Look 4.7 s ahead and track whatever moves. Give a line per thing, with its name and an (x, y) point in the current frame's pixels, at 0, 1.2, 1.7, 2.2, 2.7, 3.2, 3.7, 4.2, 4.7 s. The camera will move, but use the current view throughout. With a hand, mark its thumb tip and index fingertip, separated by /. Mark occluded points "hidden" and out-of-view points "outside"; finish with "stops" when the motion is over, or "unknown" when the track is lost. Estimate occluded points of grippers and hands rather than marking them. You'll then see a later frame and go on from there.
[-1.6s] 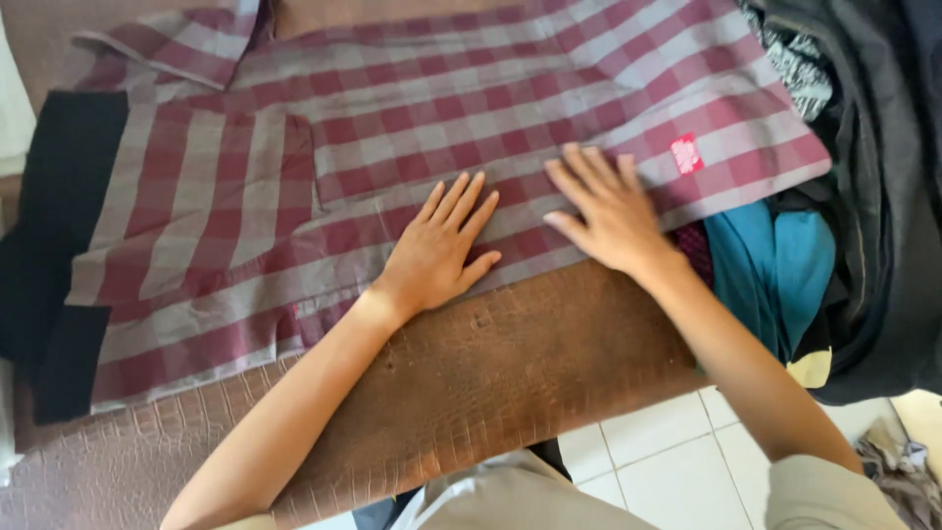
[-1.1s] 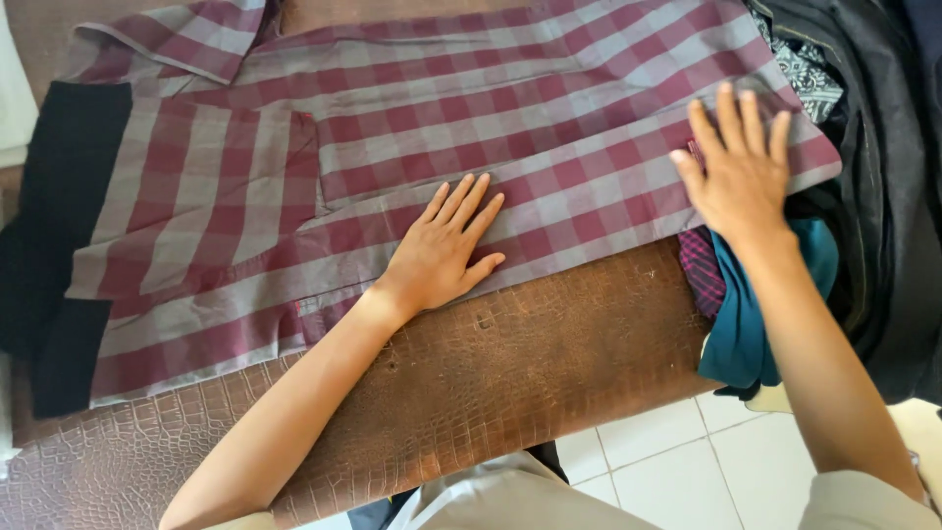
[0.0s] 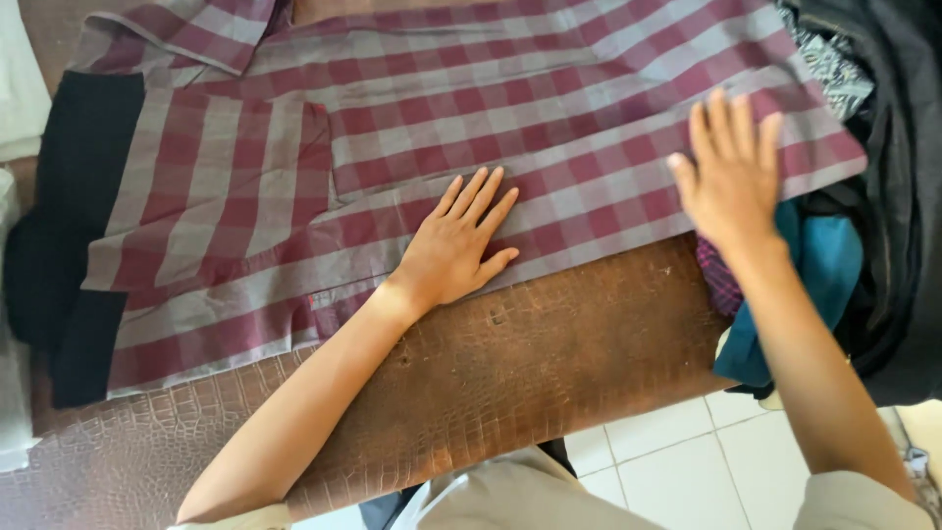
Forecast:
left hand: (516, 257)/(516, 193) (574, 237)/(579, 177) (577, 237)/(580, 177) (581, 224)/(584, 179) (494, 202)/(497, 155) (332, 143)/(301, 92) (328, 138)/(295, 85) (256, 80)/(211, 29) (258, 85)/(217, 39)
right hand: (670, 161)/(692, 111) (673, 164)/(686, 113) (821, 111)/(841, 76) (595, 182)/(592, 139) (555, 182)/(556, 134) (514, 111)/(513, 72) (605, 57)/(623, 26) (449, 74)/(442, 33) (580, 36)/(614, 0)

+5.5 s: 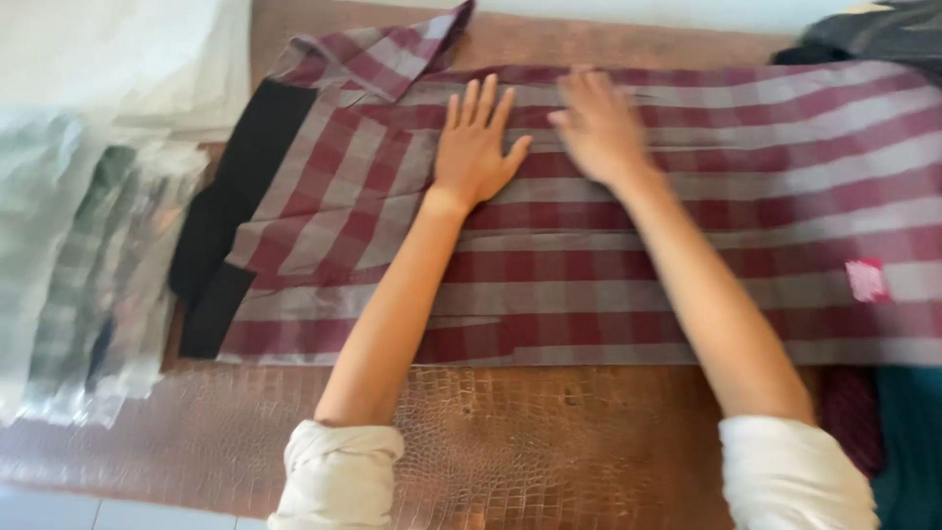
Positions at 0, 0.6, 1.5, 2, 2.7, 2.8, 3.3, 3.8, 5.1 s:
maroon and gray plaid shirt: (581, 218) (581, 218) (581, 218) (581, 218) (581, 218) (581, 218) (581, 218) (559, 235) (554, 222)
left hand: (529, 138)/(511, 87) (487, 156)/(492, 115) (429, 245)/(411, 190) (484, 378)/(475, 300) (502, 397)/(478, 310) (447, 378)/(427, 311) (175, 374)/(151, 352) (162, 365)/(154, 359) (306, 147)/(292, 115)
right hand: (560, 116)/(565, 80) (510, 211)/(510, 156) (640, 246)/(643, 204) (560, 347)/(550, 288) (492, 293)/(480, 243) (464, 285)/(452, 236) (462, 273)/(457, 240) (481, 259)/(488, 246) (431, 177)/(458, 166)

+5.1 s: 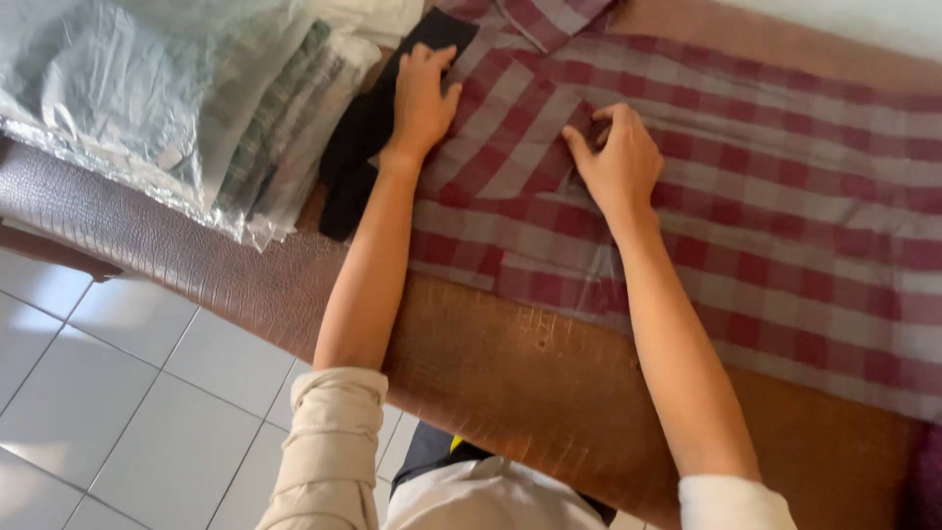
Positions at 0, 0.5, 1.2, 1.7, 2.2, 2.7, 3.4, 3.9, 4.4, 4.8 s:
left hand: (456, 79)/(452, 46) (445, 74)/(457, 44) (428, 61)/(439, 62) (434, 77)/(424, 49) (437, 103)/(430, 63) (446, 108)/(428, 61) (543, 145)/(538, 94) (539, 151)/(529, 96) (540, 154)/(532, 97) (539, 134)/(539, 113)
right hand: (567, 127)/(595, 122) (569, 144)/(603, 111) (582, 151)/(579, 148) (580, 158)/(568, 155) (582, 156)/(565, 152) (577, 165)/(564, 161) (570, 148)/(570, 141) stops

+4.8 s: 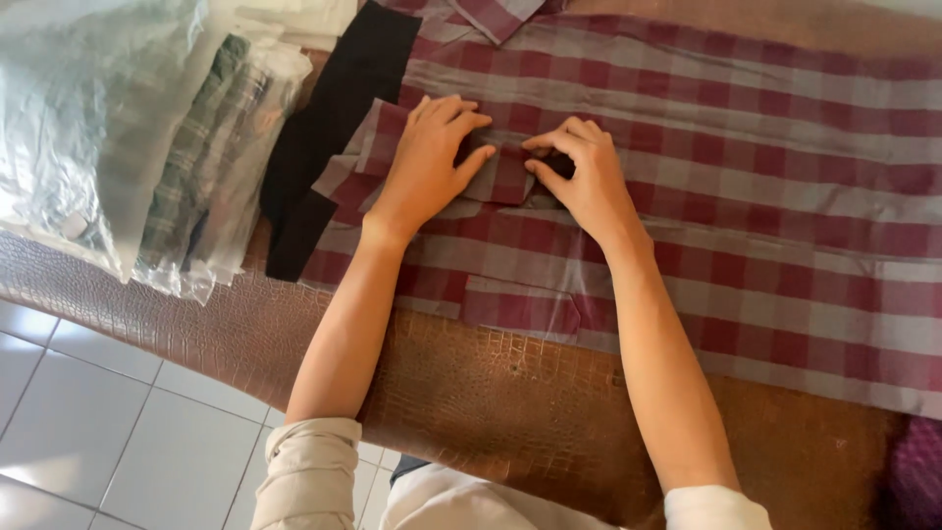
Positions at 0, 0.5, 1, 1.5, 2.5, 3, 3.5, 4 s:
left hand: (489, 144)/(487, 120) (493, 146)/(496, 124) (492, 157)/(495, 141) (483, 144)/(473, 91) (392, 123)/(372, 124) (373, 129)/(371, 111) (371, 159)/(371, 134) (371, 171)/(378, 148)
right hand: (524, 162)/(523, 146) (524, 163)/(520, 143) (511, 171)/(510, 157) (515, 162)/(508, 148) (521, 182)/(513, 171) (535, 181)/(523, 178) (531, 197)/(520, 180) (541, 188)/(523, 183)

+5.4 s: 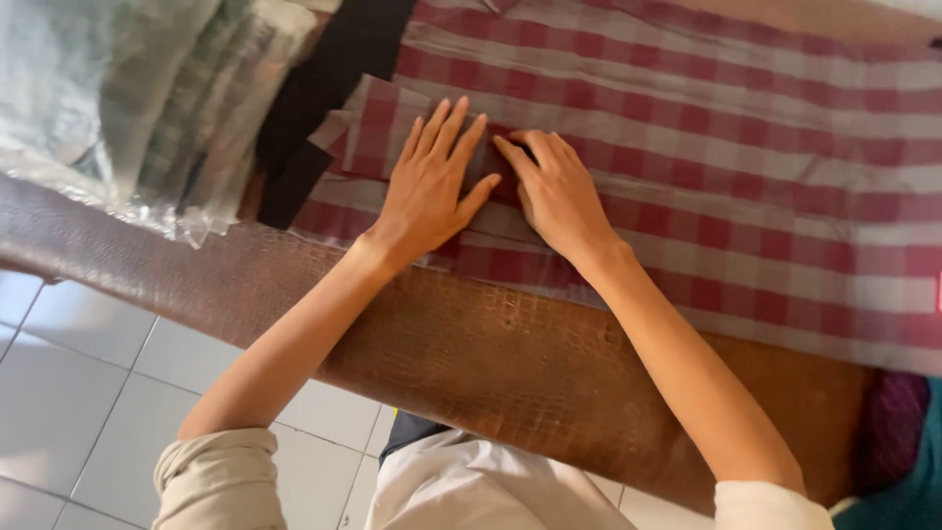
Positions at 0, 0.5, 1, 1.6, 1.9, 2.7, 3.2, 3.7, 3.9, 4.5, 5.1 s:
left hand: (491, 168)/(478, 110) (504, 187)/(497, 125) (533, 197)/(536, 139) (663, 269)/(679, 201) (666, 269)/(682, 203) (469, 207)/(465, 148) (470, 205)/(471, 148) (374, 205)/(352, 152) (370, 202)/(345, 146) (369, 122)/(341, 91) (388, 138)/(346, 87)
right hand: (532, 170)/(505, 137) (664, 238)/(669, 182) (759, 242)/(773, 197) (825, 277)/(879, 229) outside (589, 302)/(581, 246) (719, 303)/(737, 244) (535, 168)/(495, 137) (530, 166)/(493, 139) (523, 154)/(510, 147) (480, 197)/(485, 190)

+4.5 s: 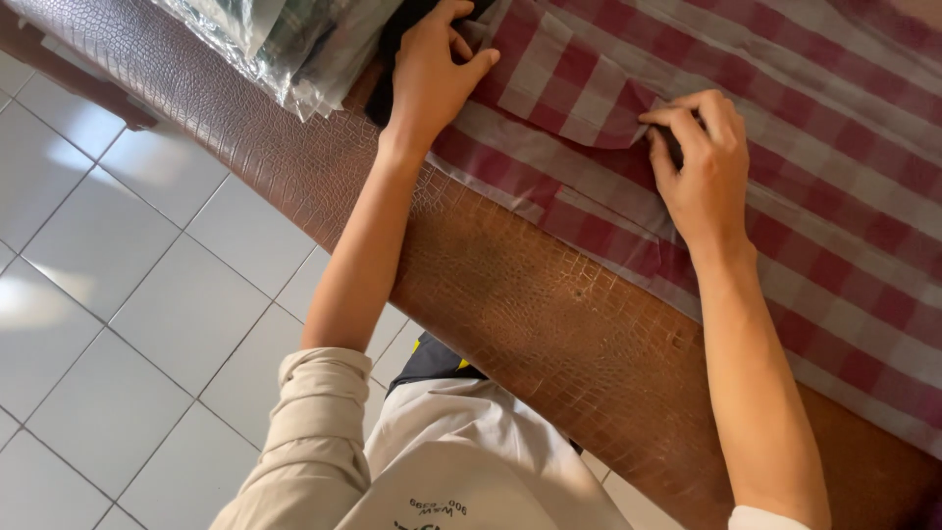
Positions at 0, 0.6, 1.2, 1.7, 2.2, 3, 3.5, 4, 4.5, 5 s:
maroon and gray plaid shirt: (762, 174) (760, 182) (751, 180) (748, 180) (740, 180) (749, 188) (755, 177) (747, 172) (760, 168) (760, 168)
left hand: (493, 52)/(472, 10) (512, 74)/(488, 3) (498, 200)/(498, 193) (489, 190)/(479, 192) (422, 164)/(421, 162) (478, 68)/(467, 54) (476, 49)/(478, 2) (541, 67)/(556, 35) (567, 109)/(558, 39) (565, 112)/(556, 32)
right hand: (656, 127)/(646, 116) (599, 164)/(607, 158) (528, 225)/(544, 210) (535, 219)/(552, 217) (535, 221)/(544, 218) (584, 184)/(559, 185) (640, 147)/(626, 141) (635, 157)/(622, 149) (640, 155)/(630, 130) (647, 156)/(637, 101)

